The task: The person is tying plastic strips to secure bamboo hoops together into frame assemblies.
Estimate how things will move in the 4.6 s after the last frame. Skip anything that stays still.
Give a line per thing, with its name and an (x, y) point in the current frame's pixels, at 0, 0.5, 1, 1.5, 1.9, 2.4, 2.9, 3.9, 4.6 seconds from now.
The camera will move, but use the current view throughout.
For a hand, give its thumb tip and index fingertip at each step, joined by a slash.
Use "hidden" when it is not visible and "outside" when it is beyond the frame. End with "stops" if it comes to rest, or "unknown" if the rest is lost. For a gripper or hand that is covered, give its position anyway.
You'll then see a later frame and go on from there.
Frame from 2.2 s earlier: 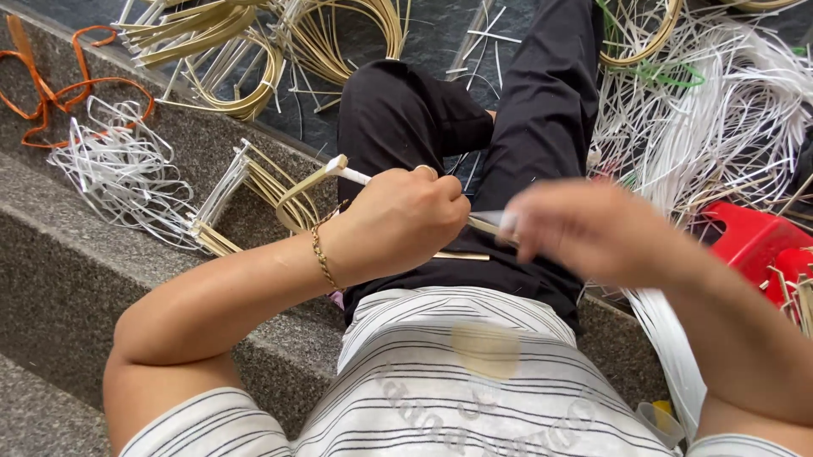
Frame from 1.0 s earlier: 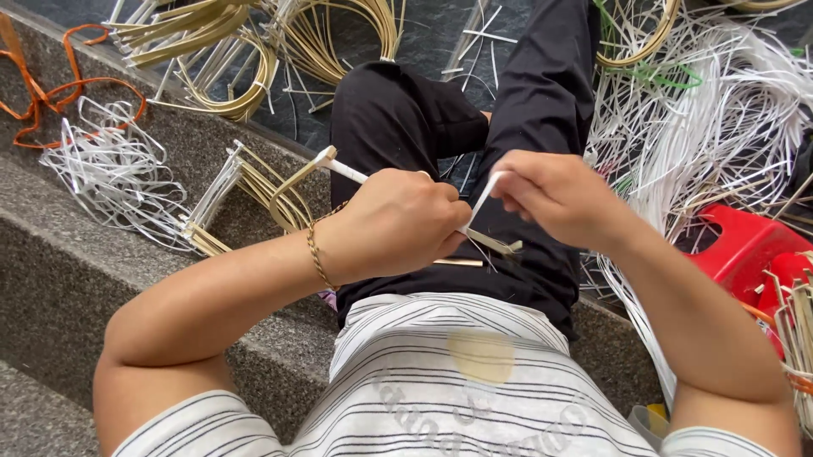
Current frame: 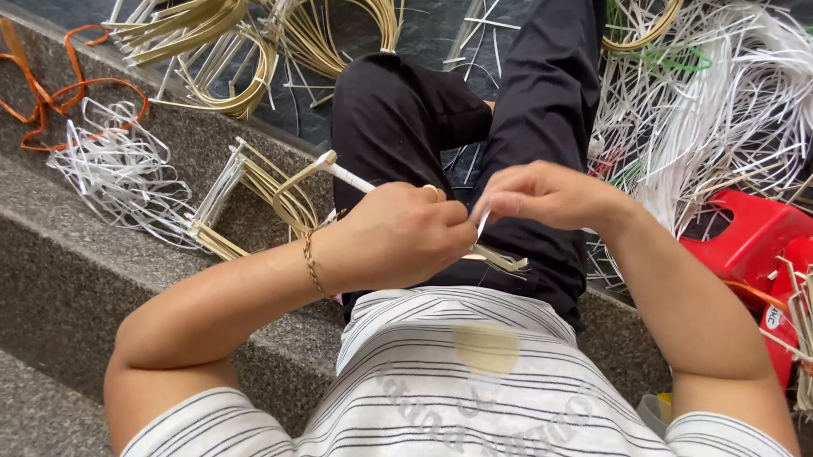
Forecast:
U-shaped bamboo hoop with white-wrapped crossbar: (309, 173) (307, 174) (304, 169) (299, 166) (297, 163) (290, 162) (291, 166) (291, 160) (283, 152)
white plastic tying strip: (483, 222) (471, 247) (475, 231) (480, 200) (558, 192) (485, 200) (493, 215) (484, 229) (583, 84)
left hand: (463, 257)/(446, 246) (451, 227)/(446, 224) (464, 232)/(450, 228) (465, 239)/(450, 233) (466, 233)/(453, 229) (470, 239)/(450, 228) (464, 223)/(451, 225) (475, 230)/(459, 225) (466, 186)/(462, 178)
right hand: (492, 208)/(485, 222) (475, 272)/(467, 284) (473, 244)/(467, 256) (481, 223)/(474, 227) (476, 238)/(470, 249) (493, 204)/(492, 214) (505, 218)/(509, 210) (487, 250)/(479, 251) (481, 145)/(482, 137)

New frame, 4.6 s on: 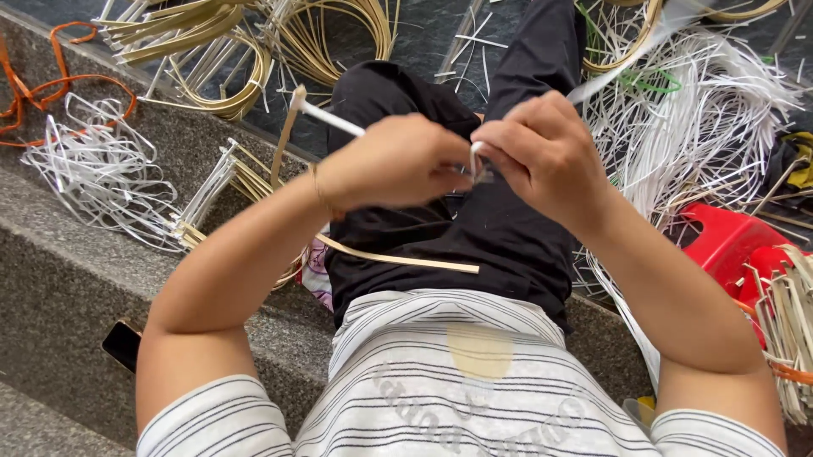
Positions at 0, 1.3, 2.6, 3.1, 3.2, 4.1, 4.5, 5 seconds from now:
U-shaped bamboo hoop with white-wrapped crossbar: (282, 146) (320, 217) (286, 211) (296, 203) (297, 199) (304, 198) (305, 184) (304, 189)
white plastic tying strip: (584, 91) (458, 93) (463, 134) (475, 227) (481, 237) (490, 145) (473, 185) (451, 167)
left hand: (465, 187)/(461, 179) (465, 179)/(473, 161) (458, 212)/(442, 201) (438, 197)/(443, 186) (440, 198)/(446, 186) (452, 211)/(461, 202) (466, 197)/(462, 185) (471, 207)/(464, 195)
right hand: (482, 147)/(484, 138) (463, 192)/(451, 175) (456, 149)/(456, 161) (433, 251)/(426, 241) (438, 249)/(430, 232) (489, 154)/(483, 168) (476, 254)/(475, 245) (472, 175)/(462, 204)

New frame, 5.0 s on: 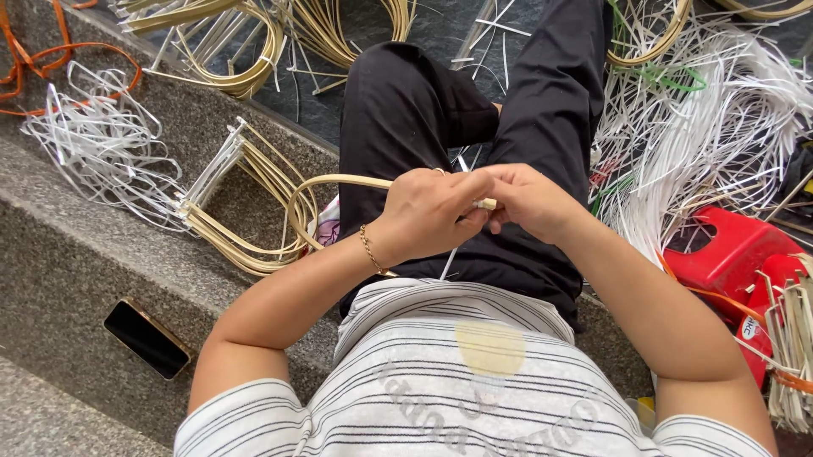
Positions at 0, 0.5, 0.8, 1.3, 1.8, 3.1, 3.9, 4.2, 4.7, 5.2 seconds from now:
U-shaped bamboo hoop with white-wrapped crossbar: (311, 182) (310, 183) (312, 181) (311, 183) (308, 191) (299, 197) (303, 186) (299, 198) stops
white plastic tying strip: (462, 163) (473, 157) (476, 157) (474, 157) (496, 109) (493, 115) (543, 234) (513, 152) (498, 172) (493, 187)
left hand: (484, 208)/(478, 195) (483, 212)/(480, 204) (484, 211)/(485, 203) (483, 213)/(485, 203) (471, 206)/(471, 198) (474, 209)/(462, 198) (475, 200)/(476, 191) (464, 192)/(456, 183) (466, 196)/(455, 192) (456, 190)/(463, 184)
right hand: (484, 173)/(471, 202) (473, 190)/(474, 200) (471, 199)/(474, 199) (468, 192)/(475, 199) (480, 153)/(492, 160) (480, 161)/(476, 183) (493, 228)/(491, 218) (542, 204)/(524, 193) (483, 187)/(477, 191) (475, 207)/(482, 177)

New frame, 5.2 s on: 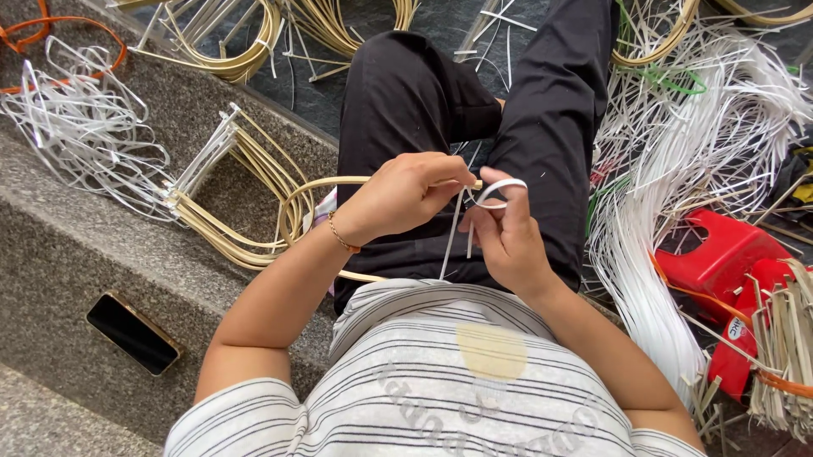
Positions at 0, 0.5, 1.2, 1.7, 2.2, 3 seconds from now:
U-shaped bamboo hoop with white-wrapped crossbar: (302, 188) (303, 187) (300, 196) (298, 192) (307, 201) (479, 140)
white plastic tying strip: (498, 187) (497, 169) (503, 205) (473, 188) (432, 232) outside
left hand: (461, 189)/(468, 184) (472, 191)/(465, 183) (468, 203)/(466, 194) (455, 193)/(472, 180) (453, 187)/(467, 181) outside
right hand: (479, 206)/(487, 177) (475, 210)/(476, 163) (482, 168)/(492, 168) (470, 197)/(452, 167) (414, 292)/(432, 295) (526, 362)/(538, 353)

